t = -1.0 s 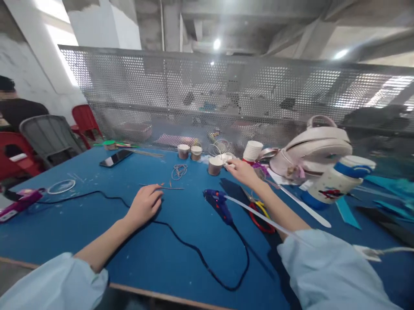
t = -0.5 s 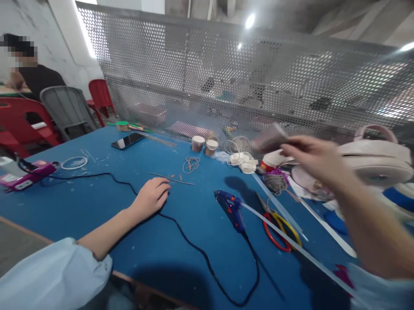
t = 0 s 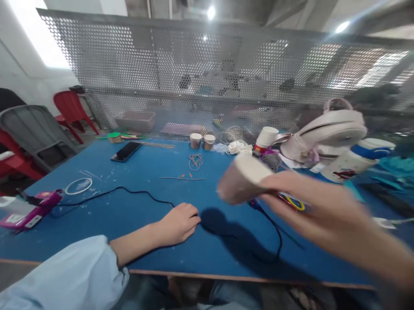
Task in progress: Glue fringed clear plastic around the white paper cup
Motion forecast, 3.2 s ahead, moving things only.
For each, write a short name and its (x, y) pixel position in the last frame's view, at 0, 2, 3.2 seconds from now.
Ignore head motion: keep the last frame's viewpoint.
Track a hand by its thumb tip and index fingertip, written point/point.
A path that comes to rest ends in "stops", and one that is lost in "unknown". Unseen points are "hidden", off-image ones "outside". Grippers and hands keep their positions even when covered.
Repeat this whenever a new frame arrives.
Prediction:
white paper cup with brown wrap: (243, 179) (193, 188) (188, 188)
narrow fringed clear plastic strip: hidden (213, 141) (180, 71)
left hand: (197, 224)/(200, 222) (182, 198)/(193, 186) (182, 197)/(192, 191)
right hand: (248, 199)/(240, 194) (215, 127)/(218, 124) (190, 42)/(193, 35)

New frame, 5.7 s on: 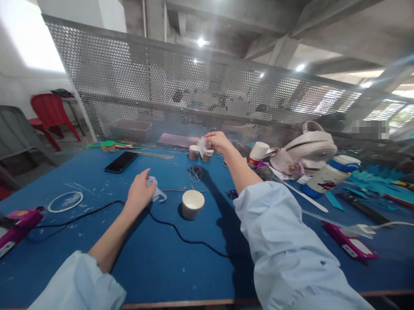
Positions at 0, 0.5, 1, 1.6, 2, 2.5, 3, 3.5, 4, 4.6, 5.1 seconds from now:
narrow fringed clear plastic strip: (157, 192) (154, 196) (154, 196) (152, 191) (196, 161) (177, 175) hidden hidden hidden hidden hidden
wide fringed clear plastic strip: (204, 146) (165, 175) (141, 173) (136, 174) (146, 176) (156, 182) (163, 193) (161, 191) (162, 185) (160, 182) (171, 199)
left hand: (154, 183)/(153, 170) (167, 180)/(165, 177) (142, 168)/(140, 172) (136, 169)/(133, 171) (146, 172)/(139, 175) (157, 179)/(151, 173) (167, 185)/(166, 181) (164, 178)/(161, 175) (159, 174)/(158, 177) (163, 178)/(159, 178) (169, 183)/(167, 183)
right hand: (201, 135)/(202, 136) (169, 162)/(173, 161) (171, 164)/(172, 164) (159, 185)/(160, 183) (194, 160)/(192, 159) (173, 170)/(173, 170) (168, 184)/(166, 183) (170, 192)/(170, 192) (170, 181)/(170, 183) (168, 190)/(168, 192) (167, 182)/(165, 180)

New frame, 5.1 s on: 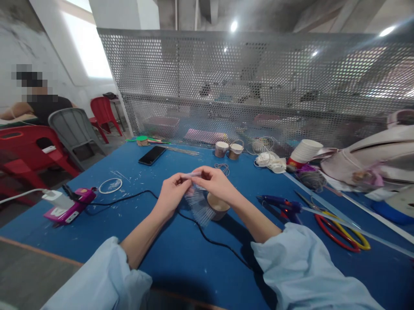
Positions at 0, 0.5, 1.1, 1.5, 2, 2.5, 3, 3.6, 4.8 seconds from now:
narrow fringed clear plastic strip: hidden hidden (204, 184) (204, 184) (204, 184) (202, 183) (201, 181) (192, 185) (198, 185)
wide fringed clear plastic strip: (197, 198) (196, 199) (197, 189) (188, 175) (174, 173) (179, 175) (182, 175) (181, 173) (188, 183)
left hand: (194, 180)/(193, 180) (192, 179)/(191, 182) (201, 190)/(195, 188) (189, 179)/(184, 179) (180, 171)/(175, 175) (182, 175)/(172, 176) (185, 177)/(178, 171) (186, 176)/(182, 176) (192, 184)/(192, 179)
right hand: (192, 179)/(191, 177) (193, 180)/(193, 183) (201, 169)/(202, 171) (205, 169)/(207, 170) (203, 169)/(201, 169) (204, 174)/(204, 170) (199, 171)/(200, 170) (194, 177)/(195, 174) (195, 169)/(195, 174)

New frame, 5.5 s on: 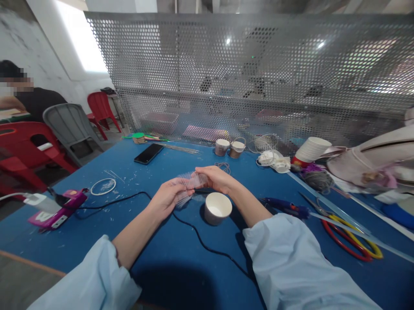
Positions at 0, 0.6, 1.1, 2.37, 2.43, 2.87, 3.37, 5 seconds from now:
narrow fringed clear plastic strip: (197, 187) (197, 186) (195, 173) (200, 180) (198, 177) (224, 156) (227, 160) hidden
wide fringed clear plastic strip: (185, 185) (184, 184) (179, 180) (176, 184) (177, 182) (180, 182) (179, 184) (185, 187)
left hand: (189, 187)/(191, 182) (189, 186)/(188, 181) (182, 180)/(180, 175) (182, 178)/(182, 176) (183, 179)/(182, 176) (184, 180)/(184, 178) (184, 181)/(184, 179) (191, 185)/(190, 179)
right hand: (193, 169)/(194, 175) (198, 174)/(196, 174) (199, 153)/(197, 154) (196, 171)/(195, 168) (195, 173)/(195, 170) (240, 143)/(244, 139) (230, 157)/(232, 154) unknown

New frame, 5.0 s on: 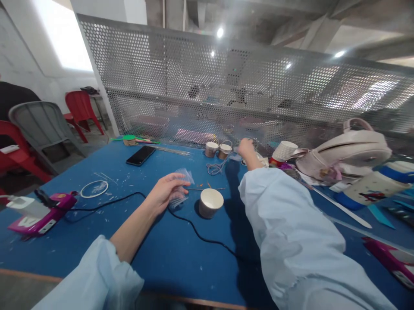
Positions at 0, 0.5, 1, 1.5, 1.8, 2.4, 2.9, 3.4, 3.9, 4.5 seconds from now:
wide fringed clear plastic strip: (180, 185) (182, 186) (201, 184) (217, 199) (217, 194) (237, 216) (238, 212) (228, 188) (231, 175) (228, 172)
red and yellow scissors: (318, 218) (318, 218) (318, 218) (318, 218) (318, 218) (318, 218) (309, 214) hidden hidden (270, 209)
left hand: (187, 182)/(185, 178) (188, 183)/(188, 177) (188, 190)/(186, 186) (200, 196)/(194, 190) (199, 186)/(195, 183) (239, 226)/(238, 228) (236, 218)/(239, 219) (230, 191)/(225, 176) (237, 182)/(224, 163) (228, 174)/(221, 168)

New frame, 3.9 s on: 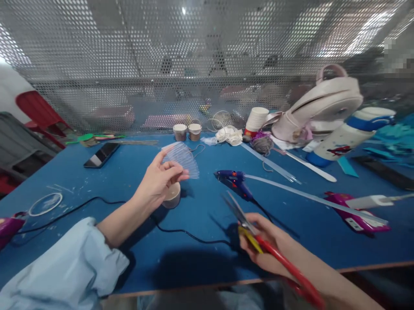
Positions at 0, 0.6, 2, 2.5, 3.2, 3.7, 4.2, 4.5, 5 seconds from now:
wide fringed clear plastic strip: (181, 160) (182, 157) (187, 160) (187, 160) (190, 164) (191, 164) (190, 164) (190, 165) (193, 170)
left hand: (185, 167)/(175, 148) (180, 160)/(175, 153) (188, 164)/(180, 157) (188, 164)/(180, 156) (193, 167)/(185, 158) (194, 170)/(186, 158) (194, 170)/(187, 157) (190, 164)/(185, 156) (195, 170)/(189, 160)

